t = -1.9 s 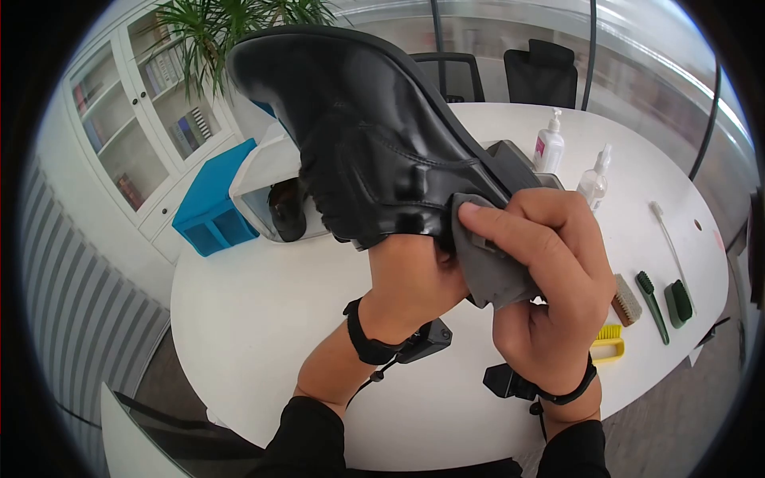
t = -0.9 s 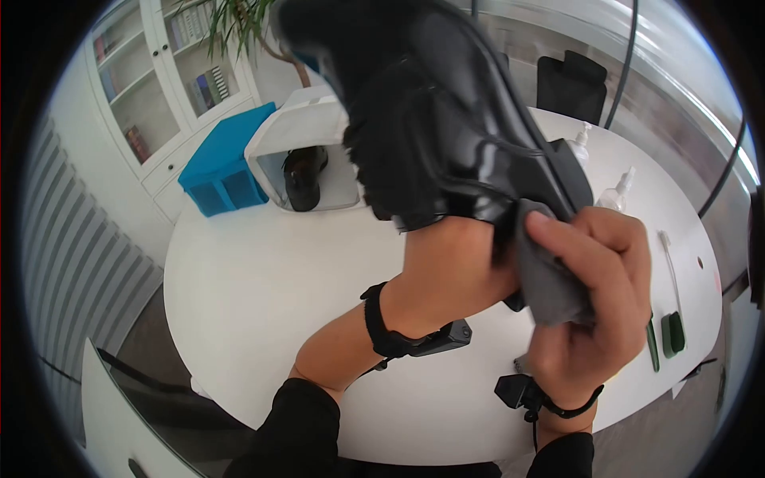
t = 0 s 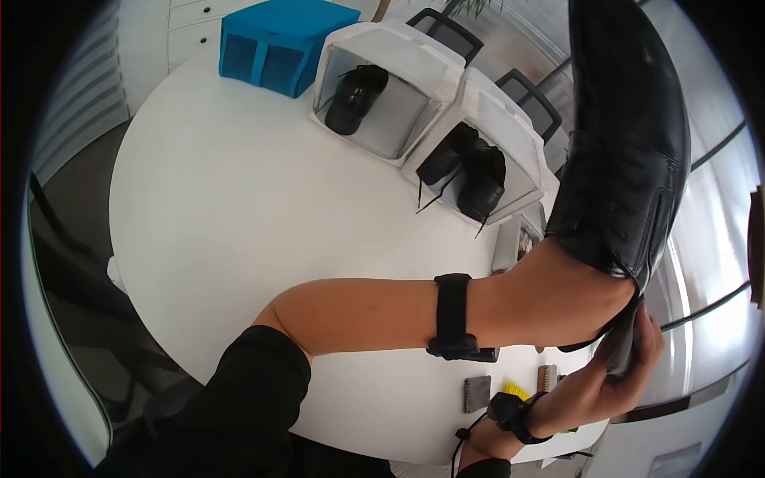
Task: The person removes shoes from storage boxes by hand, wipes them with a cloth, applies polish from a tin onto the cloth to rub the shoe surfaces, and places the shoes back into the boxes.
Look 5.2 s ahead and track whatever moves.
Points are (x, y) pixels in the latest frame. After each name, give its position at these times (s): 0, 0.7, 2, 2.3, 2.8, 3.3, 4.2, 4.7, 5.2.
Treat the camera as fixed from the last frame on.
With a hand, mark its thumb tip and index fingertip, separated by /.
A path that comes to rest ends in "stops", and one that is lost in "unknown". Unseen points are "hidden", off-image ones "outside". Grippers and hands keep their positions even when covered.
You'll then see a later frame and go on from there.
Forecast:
black leather lace-up shoe: (622, 161) (614, 141) (612, 180) (605, 177) (596, 163) (607, 179) (599, 165) (602, 173) (596, 164)
grey polishing cloth: (623, 341) (626, 336) (601, 332) (594, 345) (619, 326) (600, 341) (610, 324) (602, 329) (611, 313)
left hand: (594, 299)/(593, 288) (601, 289)/(598, 275) (595, 254)/(598, 250) (587, 260)/(589, 262) (580, 264)/(580, 257) (592, 272)/(590, 276) (587, 265)/(586, 264) (588, 268)/(586, 266) (581, 263)/(581, 260)
right hand: (611, 340)/(638, 309) (617, 332)/(641, 312) (587, 340)/(628, 306) (587, 344)/(628, 311) (600, 333)/(639, 300) (593, 340)/(632, 310) (593, 333)/(630, 299) (592, 335)/(630, 299) (596, 325)/(627, 290)

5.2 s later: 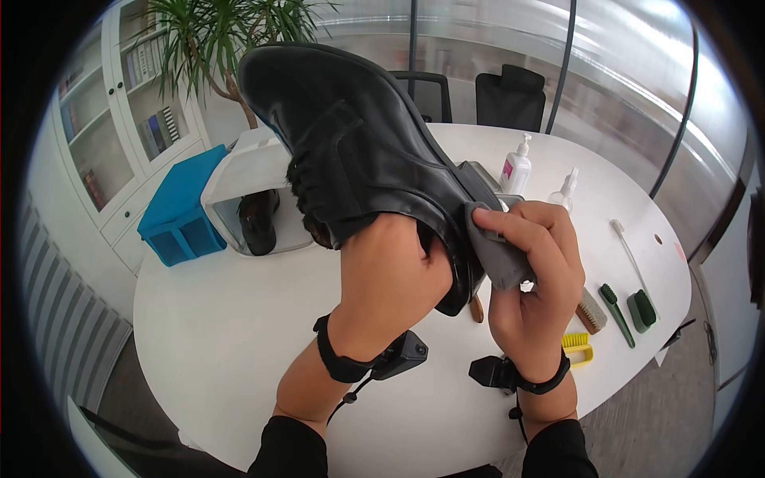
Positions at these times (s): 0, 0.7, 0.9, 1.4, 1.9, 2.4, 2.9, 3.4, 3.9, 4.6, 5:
black leather lace-up shoe: (361, 149) (358, 149) (364, 153) (363, 151) (365, 154) (359, 151) (365, 153) (364, 153) (330, 164) stops
grey polishing cloth: (497, 251) (493, 250) (488, 270) (499, 250) (492, 265) (496, 241) (490, 265) (487, 271) (492, 242) (486, 267) (509, 244)
left hand: (431, 232)/(427, 231) (431, 230)/(427, 222) (430, 232)/(428, 223) (430, 233)/(428, 225) (427, 231)/(425, 229) (432, 230)/(425, 229) (433, 230)/(427, 227) (429, 225)/(424, 226) (421, 212)/(421, 216) (412, 203)/(417, 210) (411, 207)/(412, 214)
right hand: (503, 269)/(482, 222) (501, 271)/(476, 222) (503, 276)/(479, 228) (507, 267)/(484, 217) (508, 272)/(482, 224) (506, 265)/(483, 215) (504, 274)/(477, 226) (505, 277)/(475, 230) (504, 264)/(481, 211) (491, 275)/(465, 231) (506, 249)/(491, 208)

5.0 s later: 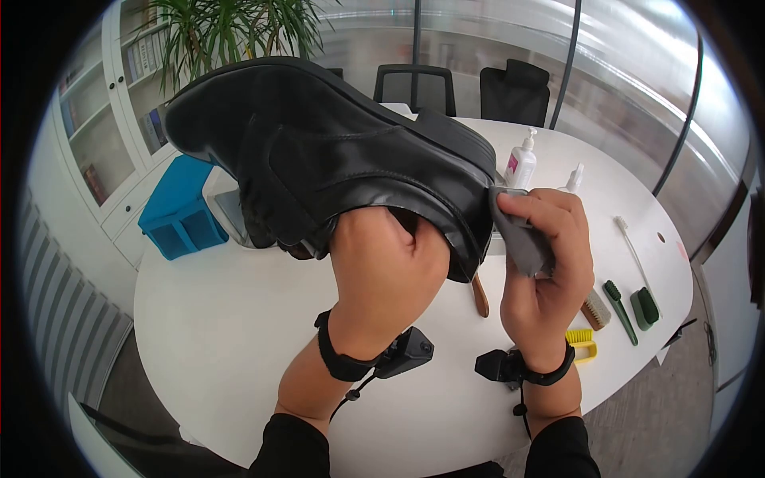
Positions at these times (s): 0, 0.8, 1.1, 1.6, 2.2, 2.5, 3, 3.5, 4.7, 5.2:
black leather lace-up shoe: (335, 155) (346, 159) (341, 161) (328, 155) (345, 159) (356, 159) (357, 162) (360, 158) (385, 150) (448, 143)
grey polishing cloth: (521, 237) (493, 303) (485, 310) (516, 265) (536, 242) (536, 248) (497, 298) (499, 293) (524, 247) (539, 253)
left hand: (422, 197)/(424, 204) (428, 217)/(431, 199) (410, 213)/(421, 203) (418, 208)/(433, 196) (425, 222)/(418, 190) (425, 222)/(422, 180) (420, 214)/(435, 200) (431, 209)/(444, 196) (454, 228)/(453, 218) (460, 279)/(475, 249)
right hand: (517, 242)/(505, 199) (488, 293)/(488, 250) (479, 302)/(465, 268) (511, 263)/(497, 226) (524, 243)/(520, 201) (524, 254)/(523, 206) (488, 295)/(483, 252) (490, 288)/(484, 250) (536, 271)/(512, 218) (548, 263)/(543, 210)

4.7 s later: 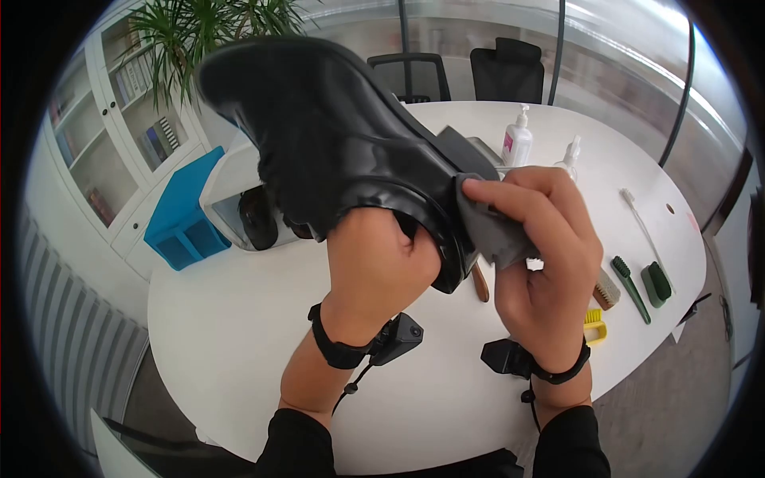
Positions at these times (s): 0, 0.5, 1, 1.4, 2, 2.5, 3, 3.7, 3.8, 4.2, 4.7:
black leather lace-up shoe: (341, 143) (412, 127) (444, 137) (475, 151) (454, 168) (346, 153) (354, 169) (370, 190) (348, 190) (369, 188) (317, 167)
grey polishing cloth: (493, 227) (507, 232) (541, 194) (580, 183) (549, 202) (496, 273) (533, 201) (475, 269) (420, 305) (488, 279) (480, 192)
left hand: (421, 213)/(419, 203) (439, 265)/(452, 233) (469, 273)/(462, 260) (476, 288)/(487, 264) (477, 280)/(469, 267) (430, 207)/(409, 185) (419, 215)/(349, 148) (327, 224)/(321, 165) (345, 230)/(350, 177) (310, 202)/(370, 159) (209, 208)/(244, 150)
right hand: (512, 252)/(472, 196) (524, 242)/(500, 183) (546, 224)/(531, 159) (587, 209)/(575, 144) (566, 228)/(543, 170) (532, 278)/(488, 231) (539, 218)/(517, 160) (474, 266)/(448, 224) (439, 302)/(392, 273) (471, 279)/(456, 230) (502, 209)/(475, 163)

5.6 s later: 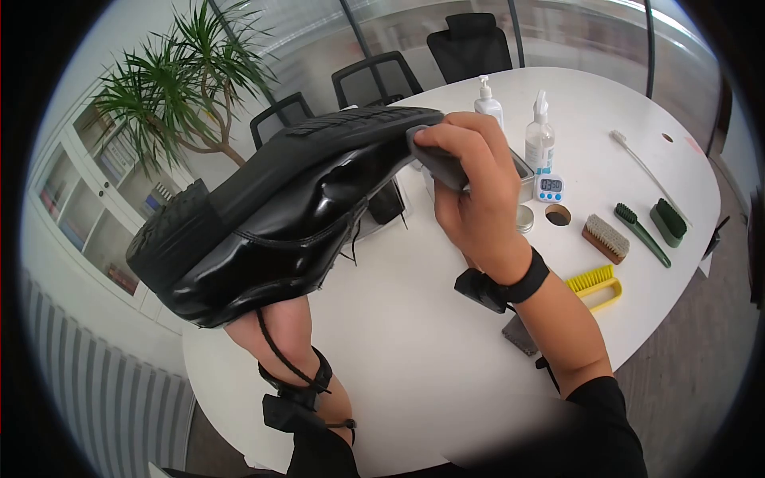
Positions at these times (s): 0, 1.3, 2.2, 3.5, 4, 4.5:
black leather lace-up shoe: (281, 213) (287, 291) (281, 270) hidden hidden hidden
black leather lace-up shoe: (252, 256) (252, 256) (252, 256) hidden hidden (264, 294)
grey polishing cloth: (439, 161) (461, 152) (425, 174) (379, 212) (375, 222) (380, 219)
left hand: (210, 265)/(227, 225) (285, 313)/(289, 299) (276, 307)/(272, 292) (269, 243)/(265, 228) (250, 264)/(244, 252) (253, 278)/(246, 269)
right hand: (443, 164)/(423, 136) (459, 146)/(442, 115) (440, 184)/(411, 149) (388, 215)/(398, 193) (384, 226)/(398, 204) (393, 220)/(410, 203)

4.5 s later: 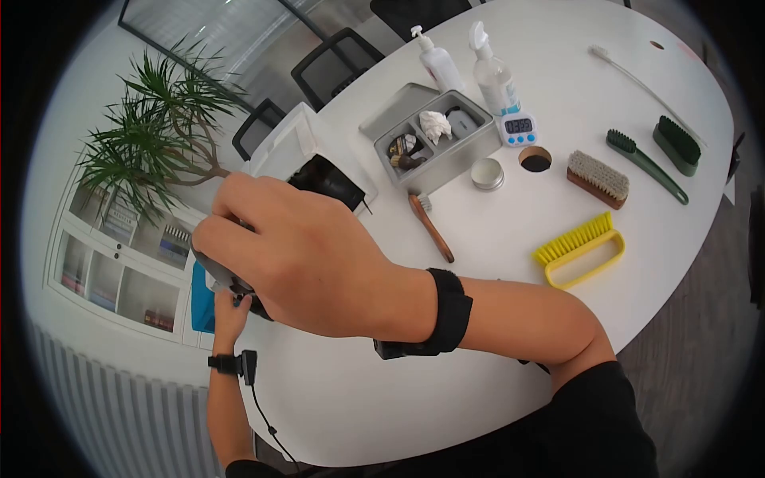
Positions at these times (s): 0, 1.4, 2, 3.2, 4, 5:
black leather lace-up shoe: (259, 308) (298, 360) (201, 342) (190, 232) (201, 254) (210, 314)
grey polishing cloth: (222, 274) (195, 317) (198, 264) (260, 301) (275, 344) hidden
left hand: (248, 296)/(241, 290) (266, 314)/(265, 304) (226, 348)/(203, 319) (274, 269)/(231, 238) (265, 273)/(230, 238) (242, 321)/(221, 306)
right hand: (247, 262)/(240, 251) (220, 306)/(218, 291) (233, 236)/(162, 229) (271, 289)/(230, 288) (290, 337)/(247, 322) (498, 172)/(480, 174)

